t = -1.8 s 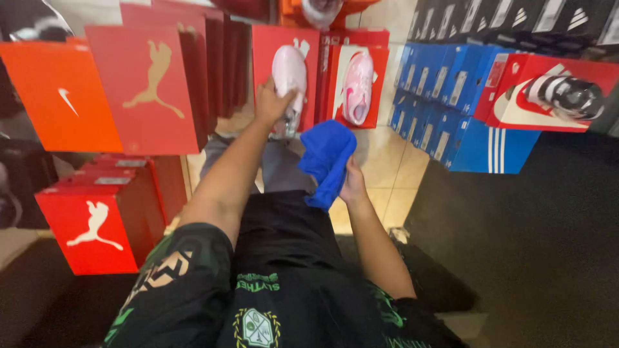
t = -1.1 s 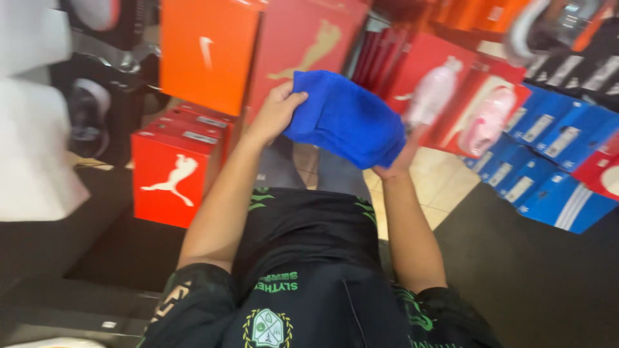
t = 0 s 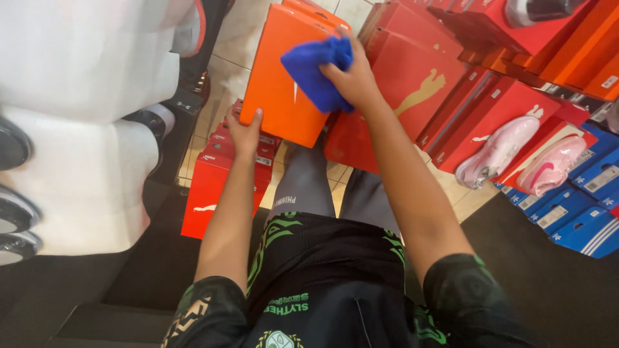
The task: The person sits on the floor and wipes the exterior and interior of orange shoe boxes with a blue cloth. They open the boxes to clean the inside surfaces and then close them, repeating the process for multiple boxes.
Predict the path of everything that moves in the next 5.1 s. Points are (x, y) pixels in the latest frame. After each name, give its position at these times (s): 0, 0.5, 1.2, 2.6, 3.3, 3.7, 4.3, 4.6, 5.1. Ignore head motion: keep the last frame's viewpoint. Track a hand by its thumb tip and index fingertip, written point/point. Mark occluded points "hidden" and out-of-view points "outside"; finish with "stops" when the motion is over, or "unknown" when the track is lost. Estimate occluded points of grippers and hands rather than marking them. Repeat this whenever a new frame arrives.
blue cloth: (317, 71) (294, 74) (424, 121) (420, 144) (389, 122) (426, 132) (428, 109) (410, 83) (437, 157)
orange Nike shoe box: (293, 82) (276, 87) (382, 135) (381, 149) (390, 154) (380, 141) (380, 138) (383, 138) (385, 136)
left hand: (258, 109)/(230, 106) (231, 114)/(243, 104) (342, 156)/(309, 161) (338, 186)/(323, 174) (334, 188)/(320, 176) (331, 185)/(315, 175) (330, 183)/(311, 172) (326, 183)/(314, 170) (329, 175)/(311, 167)
right hand: (323, 64)/(336, 28) (293, 62)/(302, 39) (425, 107)/(437, 89) (398, 150)/(405, 122) (355, 134)/(367, 97) (396, 144)/(405, 113) (394, 127)/(416, 85) (406, 69)/(392, 65) (454, 144)/(439, 130)

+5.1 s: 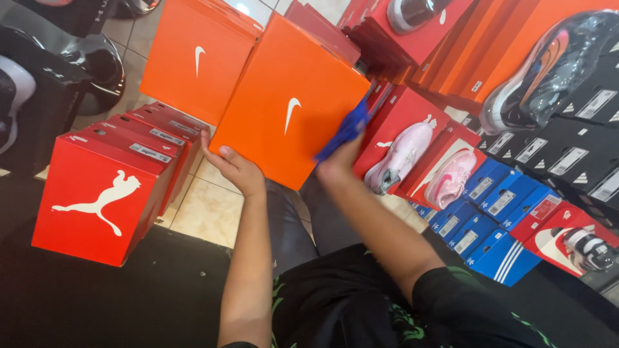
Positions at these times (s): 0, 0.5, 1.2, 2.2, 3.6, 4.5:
blue cloth: (345, 133) (372, 94) (318, 95) (253, 44) (276, 188) (299, 79)
orange Nike shoe box: (290, 106) (294, 105) (287, 104) (292, 104) (288, 103) (279, 115)
left hand: (221, 142)/(200, 133) (224, 143)/(203, 132) (223, 148)/(201, 136) (243, 52)/(262, 61) (273, 192)/(278, 188) (221, 122)/(214, 108)
right hand: (360, 117)/(346, 106) (382, 78)/(369, 66) (280, 116)/(292, 76) (264, 111)/(295, 57) (263, 111)/(287, 58) (292, 94)/(302, 50)

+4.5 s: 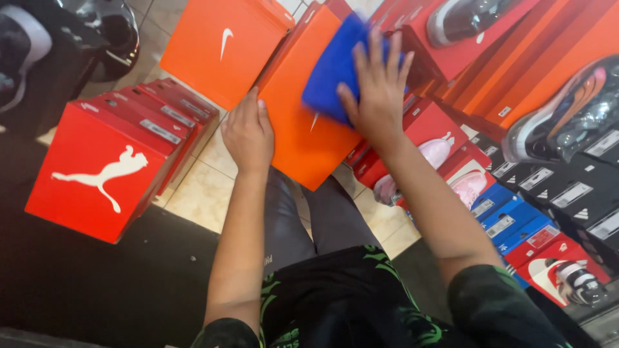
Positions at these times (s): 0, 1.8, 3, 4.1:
blue cloth: (345, 72) (422, 203) (425, 136) (435, 152)
orange Nike shoe box: (314, 106) (391, 126) (375, 136) (378, 135)
left hand: (262, 103)/(257, 89) (424, 265)/(427, 238) (431, 179)/(459, 165) (437, 203)/(467, 181)
right hand: (335, 86)/(354, 44) (414, 257)/(431, 206) (448, 196)/(446, 174) (474, 183)/(453, 168)

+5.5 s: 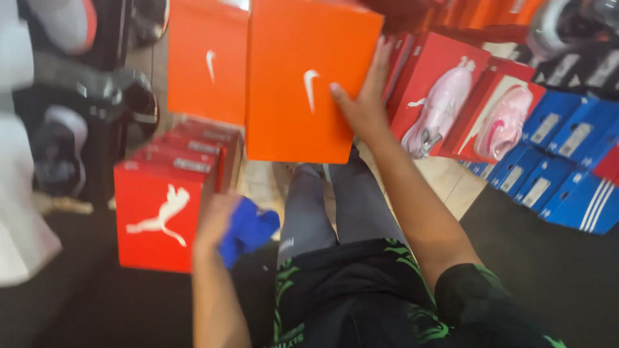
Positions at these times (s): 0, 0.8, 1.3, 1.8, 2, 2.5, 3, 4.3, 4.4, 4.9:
blue cloth: (246, 230) (295, 195) (378, 207) (408, 199) (413, 191) (435, 201) (266, 156) (137, 18) (204, 30) (308, 41)
orange Nike shoe box: (309, 83) (340, 99) (415, 119) (458, 121) (462, 116) (469, 91) stops
orange Nike shoe box: (210, 64) (210, 64) (210, 64) (210, 64) (210, 64) (210, 64) (210, 64) (182, 85) (226, 90) (284, 101)
pale pink plastic-wrapped sneaker: (439, 108) (439, 108) (451, 102) outside outside outside stops
left hand: (263, 198)/(248, 214) (282, 161)/(273, 144) (370, 169)/(352, 158) (402, 164)/(396, 157) (409, 163)/(396, 154) (427, 200)/(421, 175) (244, 133)/(247, 137) (127, 145)/(146, 129) (170, 147)/(189, 132) (244, 142)/(213, 160)
right hand: (334, 83)/(382, 41) (400, 105)/(409, 74) (441, 136)/(464, 110) outside outside (522, 152)/(521, 124) (273, 181)/(244, 117) (152, 17)/outside (212, 29)/(205, 12) (333, 77)/(322, 22)

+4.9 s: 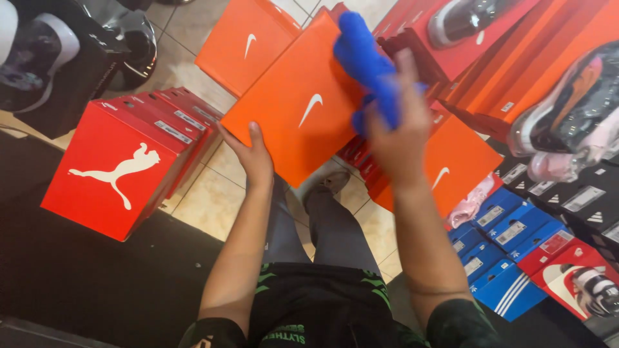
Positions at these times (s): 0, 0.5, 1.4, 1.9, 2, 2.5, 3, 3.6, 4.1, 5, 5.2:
blue cloth: (368, 70) (309, 116) (301, 103) (318, 107) (358, 83) (362, 83) (366, 95) (316, 103) (347, 140) (403, 135) (388, 156)
orange Nike shoe box: (305, 104) (324, 98) (334, 99) (329, 102) (329, 102) (324, 103) (349, 91) (371, 76) (365, 90) (348, 107) (350, 107)
left hand: (257, 122)/(218, 123) (261, 125)/(233, 120) (265, 126)/(248, 109) (268, 123)/(248, 105) (270, 121)/(248, 104) (272, 126)/(234, 106) (270, 121)/(262, 102) (259, 121)/(269, 102) (306, 101)/(292, 84) (333, 88)/(312, 74) (334, 88)/(314, 75)
right hand: (371, 109)/(387, 62) (287, 146)/(273, 117) (282, 121)/(276, 84) (290, 124)/(288, 90) (317, 101)/(324, 66) (334, 104)/(328, 73) (333, 116)/(326, 84) (293, 124)/(284, 88) (315, 162)/(320, 125) (412, 115)/(419, 109) (402, 122)/(408, 114)

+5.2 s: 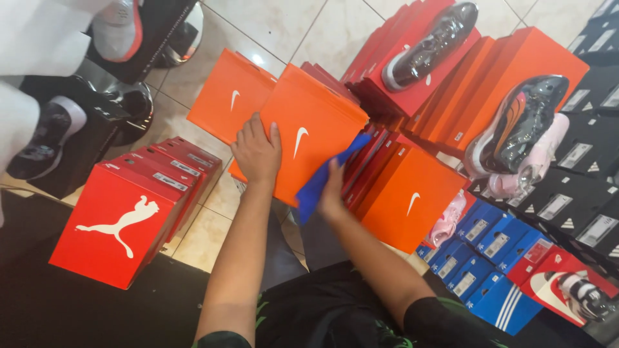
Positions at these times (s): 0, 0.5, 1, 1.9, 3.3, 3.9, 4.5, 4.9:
blue cloth: (327, 176) (305, 204) (318, 183) (277, 152) (262, 147) (246, 174) (285, 105) (264, 150)
left hand: (275, 123)/(257, 114) (275, 120)/(256, 112) (275, 120)/(255, 112) (307, 170)/(296, 139) (273, 114)/(271, 115) (253, 146)/(252, 146) (295, 77)/(289, 77) (276, 119)/(270, 116)
right hand: (330, 146)/(342, 139) (311, 174)/(325, 163) (318, 157)/(335, 147) (321, 115)/(323, 93) (297, 131)/(320, 91) stops

